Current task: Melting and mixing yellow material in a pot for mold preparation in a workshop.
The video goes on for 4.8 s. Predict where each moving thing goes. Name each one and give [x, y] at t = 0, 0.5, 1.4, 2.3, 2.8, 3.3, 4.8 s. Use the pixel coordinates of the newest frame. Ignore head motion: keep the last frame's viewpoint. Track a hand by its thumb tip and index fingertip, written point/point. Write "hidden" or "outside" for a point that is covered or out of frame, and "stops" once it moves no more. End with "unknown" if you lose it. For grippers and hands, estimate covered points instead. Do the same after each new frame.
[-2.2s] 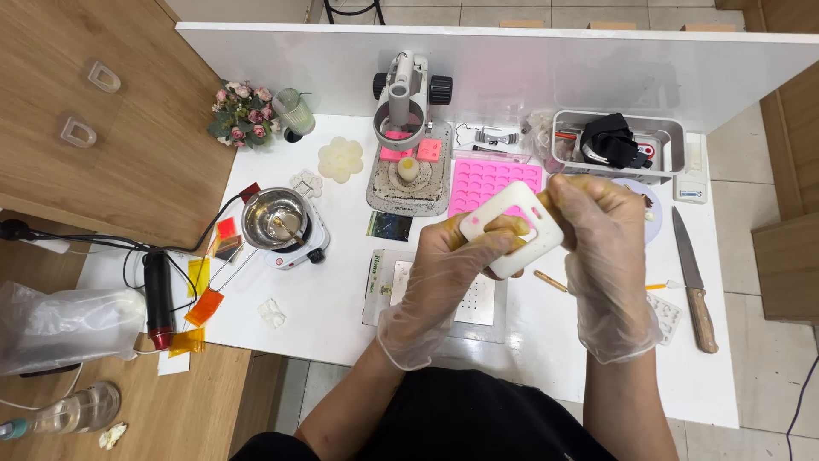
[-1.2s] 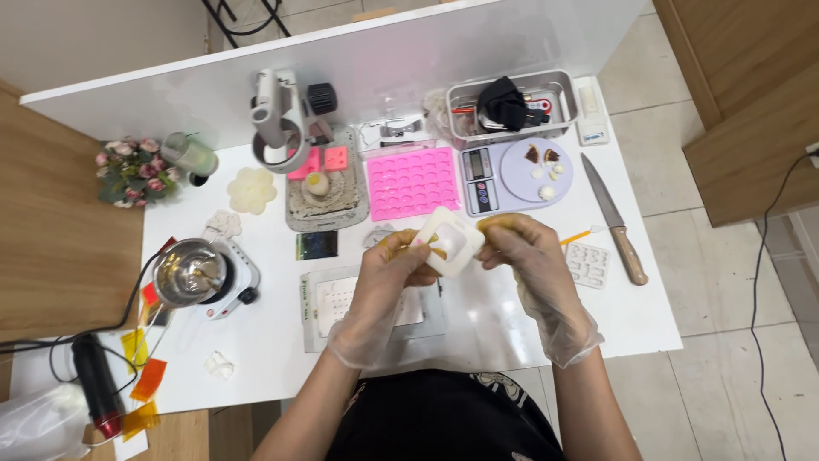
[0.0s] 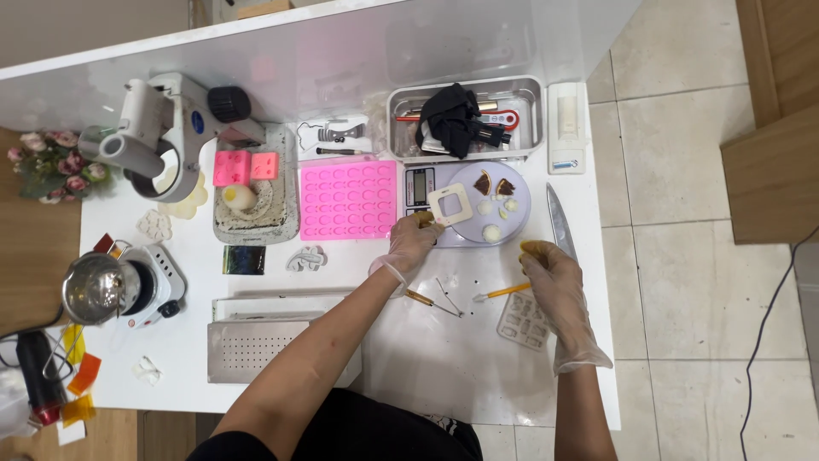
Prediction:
steel melting pot with wire handle: [97, 288] [97, 288] [97, 288] [97, 288] [97, 288] [97, 288] [133, 276]
small gold stirring spoon: [125, 294] [125, 294] [125, 294] [125, 294] [125, 294] [125, 294] [165, 287]
left hand: [442, 226]/[433, 218] [314, 298]/[324, 278] [105, 355]/[130, 343] [139, 349]/[166, 336] [142, 350]/[165, 339] [139, 352]/[159, 343] [109, 340]/[114, 332]
right hand: [524, 261]/[525, 248] [488, 280]/[488, 262] [286, 376]/[309, 353] [263, 345]/[289, 333] [265, 320]/[280, 339] [269, 316]/[284, 335] [173, 282]/[187, 289]

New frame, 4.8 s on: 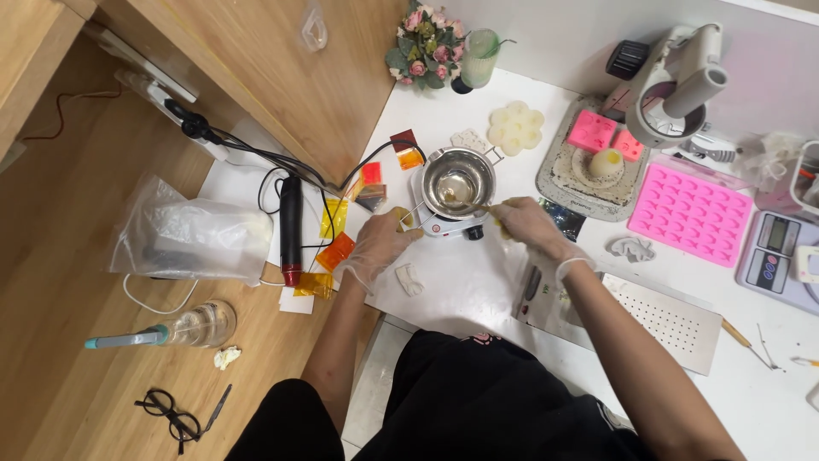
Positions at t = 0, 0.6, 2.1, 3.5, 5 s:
small gold stirring spoon: [484, 209] [496, 188] [501, 222] [448, 192] [505, 194]
left hand: [423, 235]/[409, 227] [422, 241]/[409, 235] [422, 248]/[412, 243] [432, 234]/[426, 230] [444, 232]/[439, 238]
right hand: [494, 208]/[493, 220] [504, 195]/[511, 210] [511, 240]/[523, 257] [461, 177]/[469, 188] [529, 206]/[538, 204]

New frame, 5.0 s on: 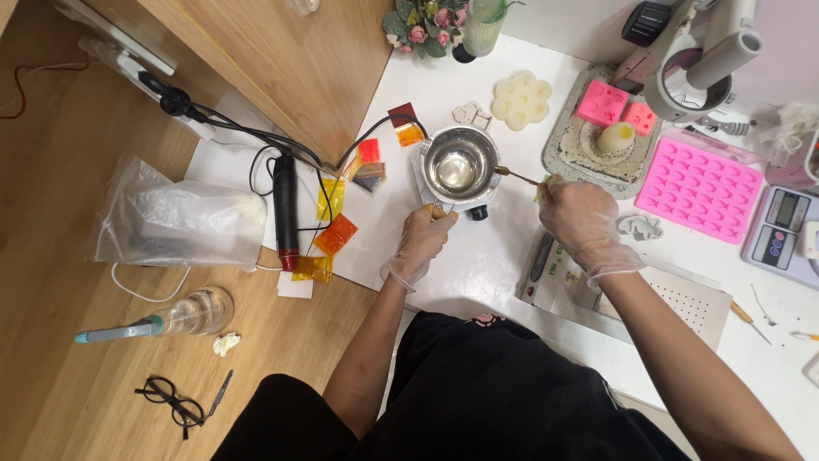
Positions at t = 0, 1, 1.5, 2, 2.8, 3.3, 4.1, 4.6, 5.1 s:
small gold stirring spoon: [522, 178] [526, 176] [516, 171] [524, 176] [524, 174] [526, 161] [527, 163] [525, 165] [523, 176]
right hand: [546, 190]/[555, 188] [552, 187]/[560, 187] [536, 183]/[541, 185] [542, 192]/[552, 191] [544, 184]/[549, 188] [547, 179]/[550, 184] [554, 174]/[555, 173] [551, 167]/[555, 171] [546, 190]/[558, 189]

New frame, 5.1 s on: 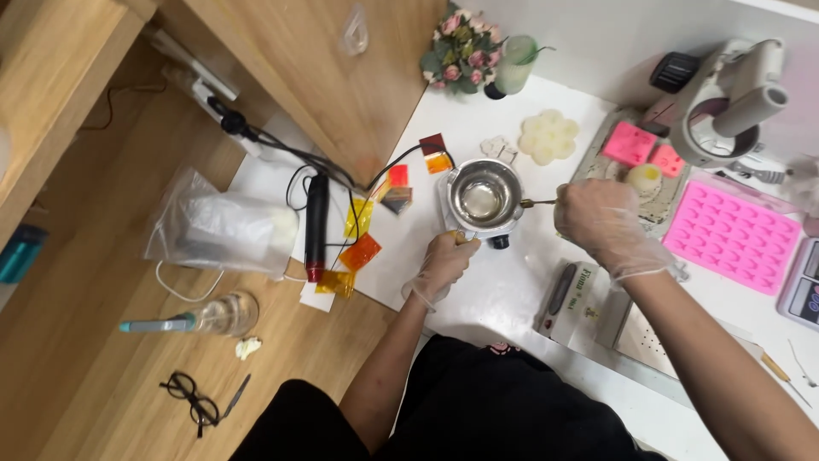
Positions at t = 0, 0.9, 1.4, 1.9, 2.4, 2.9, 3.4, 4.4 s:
small gold stirring spoon: [545, 201] [546, 205] [547, 206] [536, 195] [546, 201] [542, 207] [561, 219] [560, 225]
right hand: [568, 216]/[580, 216] [566, 211]/[576, 217] [570, 222]/[575, 217] [559, 205]/[566, 211] [555, 197]/[577, 198] [558, 214]/[572, 211] [585, 242]/[578, 229] [582, 244]/[578, 231]

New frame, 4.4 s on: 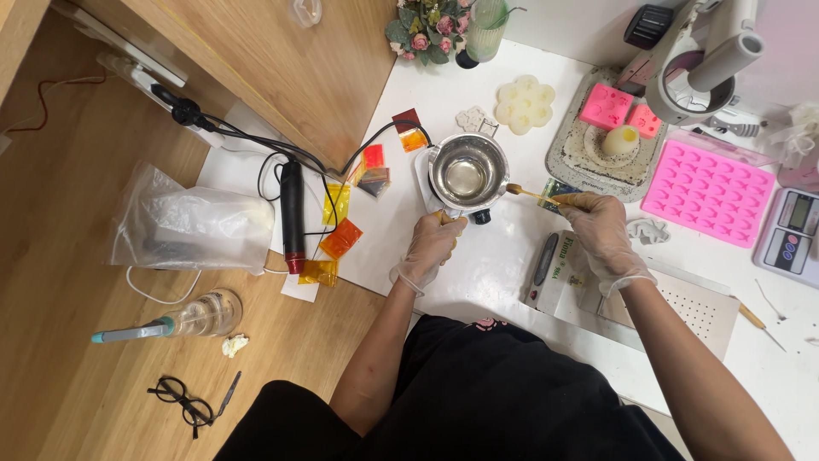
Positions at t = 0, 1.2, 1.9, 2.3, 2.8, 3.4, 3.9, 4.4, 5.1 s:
small gold stirring spoon: [537, 196] [520, 183] [520, 177] [534, 198] [532, 194] [534, 203] [524, 195] [535, 161] [526, 159]
right hand: [560, 214]/[556, 201] [534, 193]/[526, 184] [544, 190]/[539, 181] [557, 216]/[555, 203] [553, 215]/[551, 201] [556, 221]/[554, 209] [544, 211]/[538, 198] [572, 152]/[556, 152] [557, 139]/[543, 145]

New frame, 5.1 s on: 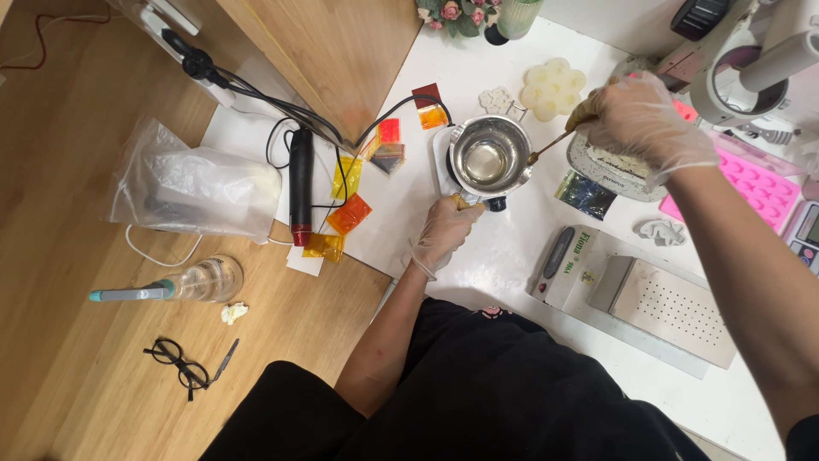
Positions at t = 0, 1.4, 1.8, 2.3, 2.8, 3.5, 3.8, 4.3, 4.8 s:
small gold stirring spoon: [555, 142] [527, 130] [522, 135] [559, 165] [550, 156] [526, 166] [532, 161] [518, 163] [517, 159]
right hand: [592, 123]/[575, 128] [553, 117]/[546, 116] [548, 134]/[547, 133] [599, 166]/[588, 154] [584, 143]/[572, 148] [546, 157]/[558, 160] [556, 155]/[563, 151] [539, 159]/[546, 159] [536, 155]/[546, 148]

